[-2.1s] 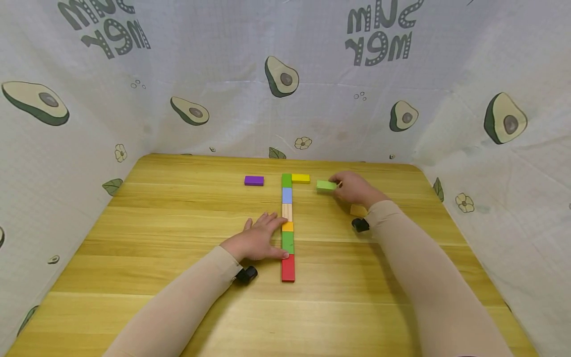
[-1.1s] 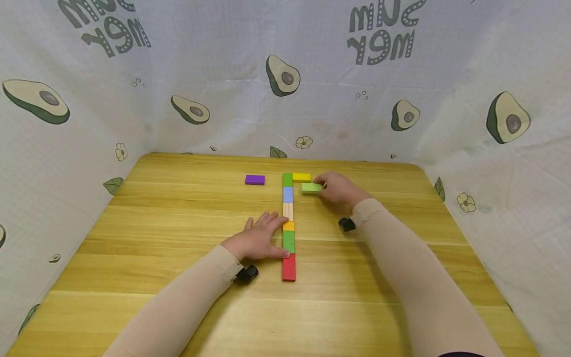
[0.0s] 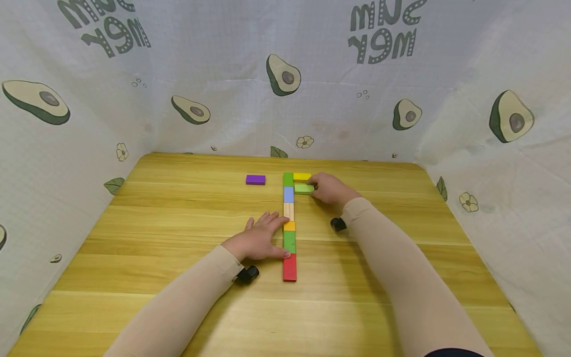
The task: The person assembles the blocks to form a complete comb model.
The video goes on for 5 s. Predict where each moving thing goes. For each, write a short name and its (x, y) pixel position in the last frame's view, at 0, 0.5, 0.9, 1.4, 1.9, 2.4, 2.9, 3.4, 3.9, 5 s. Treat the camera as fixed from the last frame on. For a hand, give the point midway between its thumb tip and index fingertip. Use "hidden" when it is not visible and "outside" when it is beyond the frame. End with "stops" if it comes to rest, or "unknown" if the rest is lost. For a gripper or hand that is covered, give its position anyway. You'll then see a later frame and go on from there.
right hand: (319, 189) (318, 188) (318, 188) (320, 188) (345, 188) (372, 206) (377, 214) stops

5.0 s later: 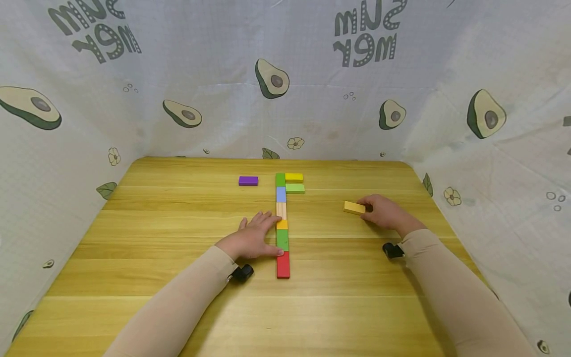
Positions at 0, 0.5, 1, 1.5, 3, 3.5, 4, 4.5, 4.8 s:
light orange block: (354, 207) (355, 207) (356, 207) (355, 207) (303, 198) (298, 201) stops
right hand: (370, 212) (371, 212) (371, 212) (371, 212) (320, 200) (314, 203) stops

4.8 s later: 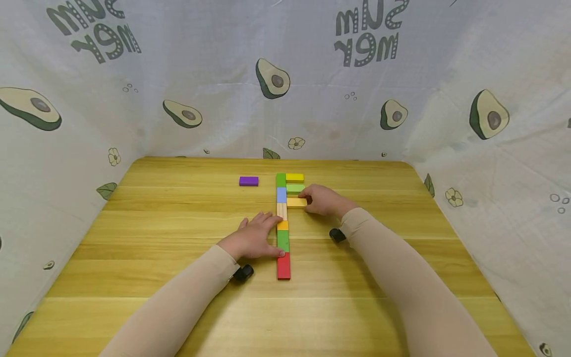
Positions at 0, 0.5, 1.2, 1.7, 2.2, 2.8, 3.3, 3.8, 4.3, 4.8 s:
purple block: (249, 181) (249, 181) (249, 181) (249, 181) (250, 181) (247, 181) (257, 186) (287, 207) (300, 216) (301, 219)

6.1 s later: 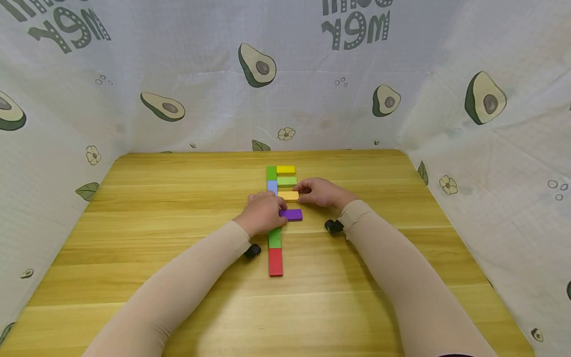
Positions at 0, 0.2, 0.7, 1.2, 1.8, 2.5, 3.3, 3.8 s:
left hand: (297, 217) (297, 217) (297, 217) (294, 213) (292, 213) (289, 210) (283, 209) unknown

